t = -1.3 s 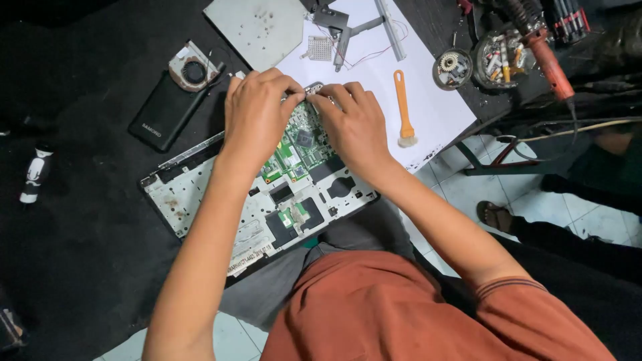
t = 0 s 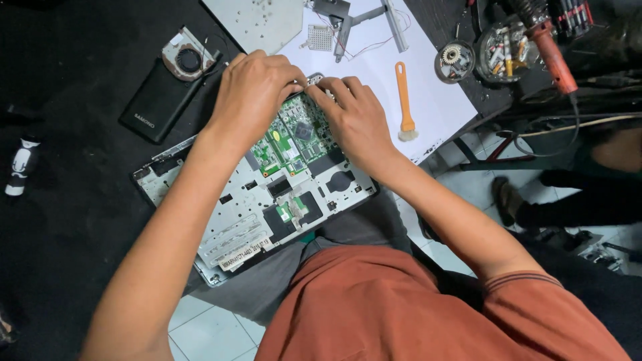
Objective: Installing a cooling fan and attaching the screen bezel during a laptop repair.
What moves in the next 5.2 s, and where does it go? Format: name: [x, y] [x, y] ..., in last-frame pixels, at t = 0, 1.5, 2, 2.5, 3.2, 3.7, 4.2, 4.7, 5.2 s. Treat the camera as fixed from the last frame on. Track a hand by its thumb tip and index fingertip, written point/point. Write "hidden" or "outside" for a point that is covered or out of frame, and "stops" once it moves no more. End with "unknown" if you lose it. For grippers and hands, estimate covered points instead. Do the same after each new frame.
left hand: [294, 89]/[300, 85] [299, 93]/[306, 86] [295, 92]/[303, 89] [290, 96]/[303, 91] [285, 97]/[287, 97] [281, 102]/[276, 99] [275, 89]/[275, 97] [291, 95]/[285, 93] [294, 90]/[285, 96]
right hand: [346, 101]/[311, 86] [331, 101]/[312, 88] [333, 101]/[313, 89] [329, 101]/[313, 89] [329, 98]/[308, 86] stops

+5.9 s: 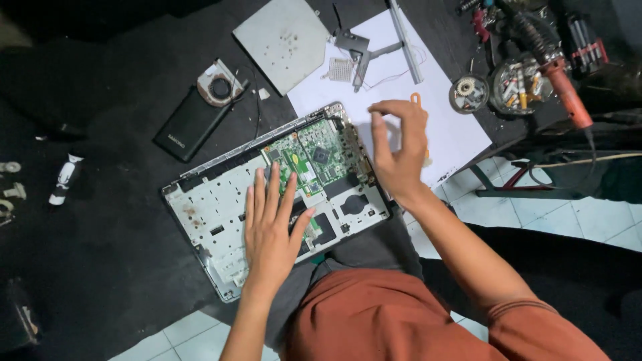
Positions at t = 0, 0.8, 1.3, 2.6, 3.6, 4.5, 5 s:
black precision screwdriver: hidden [384, 150] [396, 142] [391, 256] hidden [273, 132] [267, 140]
left hand: [312, 210]/[295, 174] [273, 41]/[265, 45] [271, 35]/[263, 37] [315, 232]/[330, 238] [335, 213]/[319, 174] [332, 209]/[320, 180] [333, 209]/[319, 183]
right hand: [381, 113]/[372, 107] [385, 163]/[398, 164] [401, 155]/[404, 160] [369, 253]/[406, 258] unknown

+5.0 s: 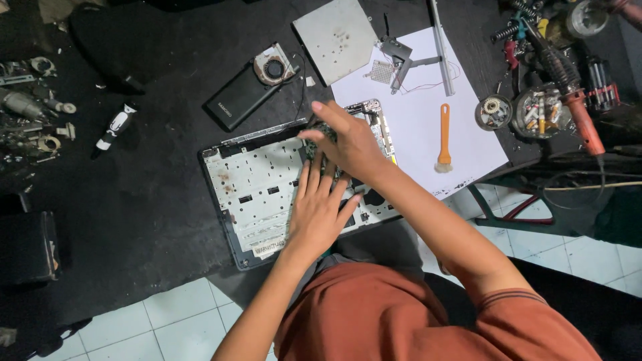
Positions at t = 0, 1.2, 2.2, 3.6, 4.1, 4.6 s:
black precision screwdriver: [314, 120] [314, 122] [306, 135] [436, 154] stops
left hand: [360, 196]/[350, 171] [361, 196]/[351, 171] [362, 197]/[353, 169] [334, 29]/[330, 27] [336, 27]/[331, 30] [353, 20]/[346, 24]
right hand: [313, 132]/[313, 98] [309, 131]/[307, 100] [312, 134]/[298, 115] [417, 147]/[422, 146] stops

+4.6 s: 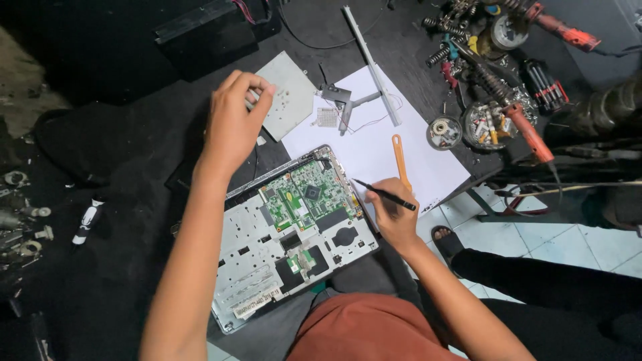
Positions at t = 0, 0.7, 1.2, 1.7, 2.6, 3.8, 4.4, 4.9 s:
black precision screwdriver: [386, 195] [370, 292] [373, 287] [369, 283] [373, 167] [338, 147] [330, 150] [334, 151]
left hand: [272, 95]/[267, 99] [299, 270]/[313, 273] [300, 281]/[313, 281] [300, 276]/[312, 275] [276, 255]/[279, 242] [283, 251]/[266, 217] stops
right hand: [368, 188]/[371, 185] [351, 291]/[418, 296] [350, 301]/[336, 277] [346, 297]/[349, 270] [349, 176]/[357, 171] [333, 153]/[344, 129] [332, 158]/[332, 134] [332, 153]/[340, 134]

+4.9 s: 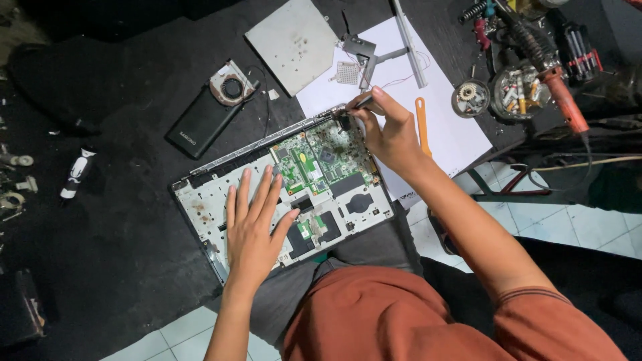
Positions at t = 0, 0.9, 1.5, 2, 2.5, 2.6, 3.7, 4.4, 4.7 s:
black precision screwdriver: [360, 104] [346, 40] [306, 34] [323, 29] [399, 110] [411, 118] [430, 124] stops
small square silver heat sink plate: [348, 72] [348, 72] [348, 72] [348, 72] [348, 72] [348, 72] [352, 69] [338, 145] [341, 149]
left hand: [297, 210]/[280, 175] [294, 212]/[280, 175] [294, 213]/[279, 176] [294, 213]/[280, 177] [297, 201]/[302, 186] [310, 201]/[316, 187] [351, 77]/[349, 65] [341, 145]/[342, 136] [354, 183]/[354, 152]
right hand: [355, 109]/[372, 83] [326, 58]/[374, 16] [298, 46]/[320, 9] [307, 40]/outside [381, 115]/[436, 78] [397, 121]/[446, 90] [423, 124]/[472, 103] stops

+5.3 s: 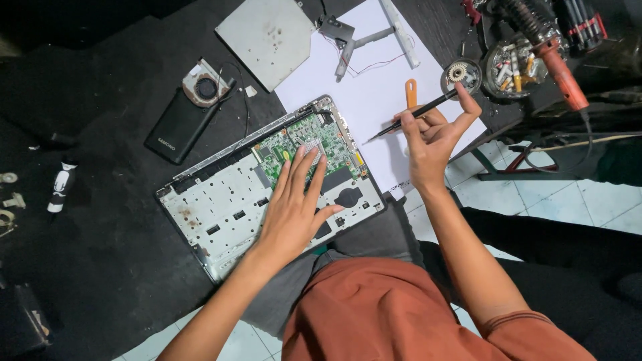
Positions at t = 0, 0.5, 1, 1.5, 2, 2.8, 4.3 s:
black precision screwdriver: [411, 115] [412, 116] [411, 116] [412, 119] [375, 140] [366, 141] [330, 165]
right hand: [407, 113]/[459, 88] [407, 114]/[458, 89] [405, 114]/[457, 88] [399, 118]/[462, 95] [359, 147]/[414, 111] [351, 145]/[403, 111] [330, 171]/[342, 162]

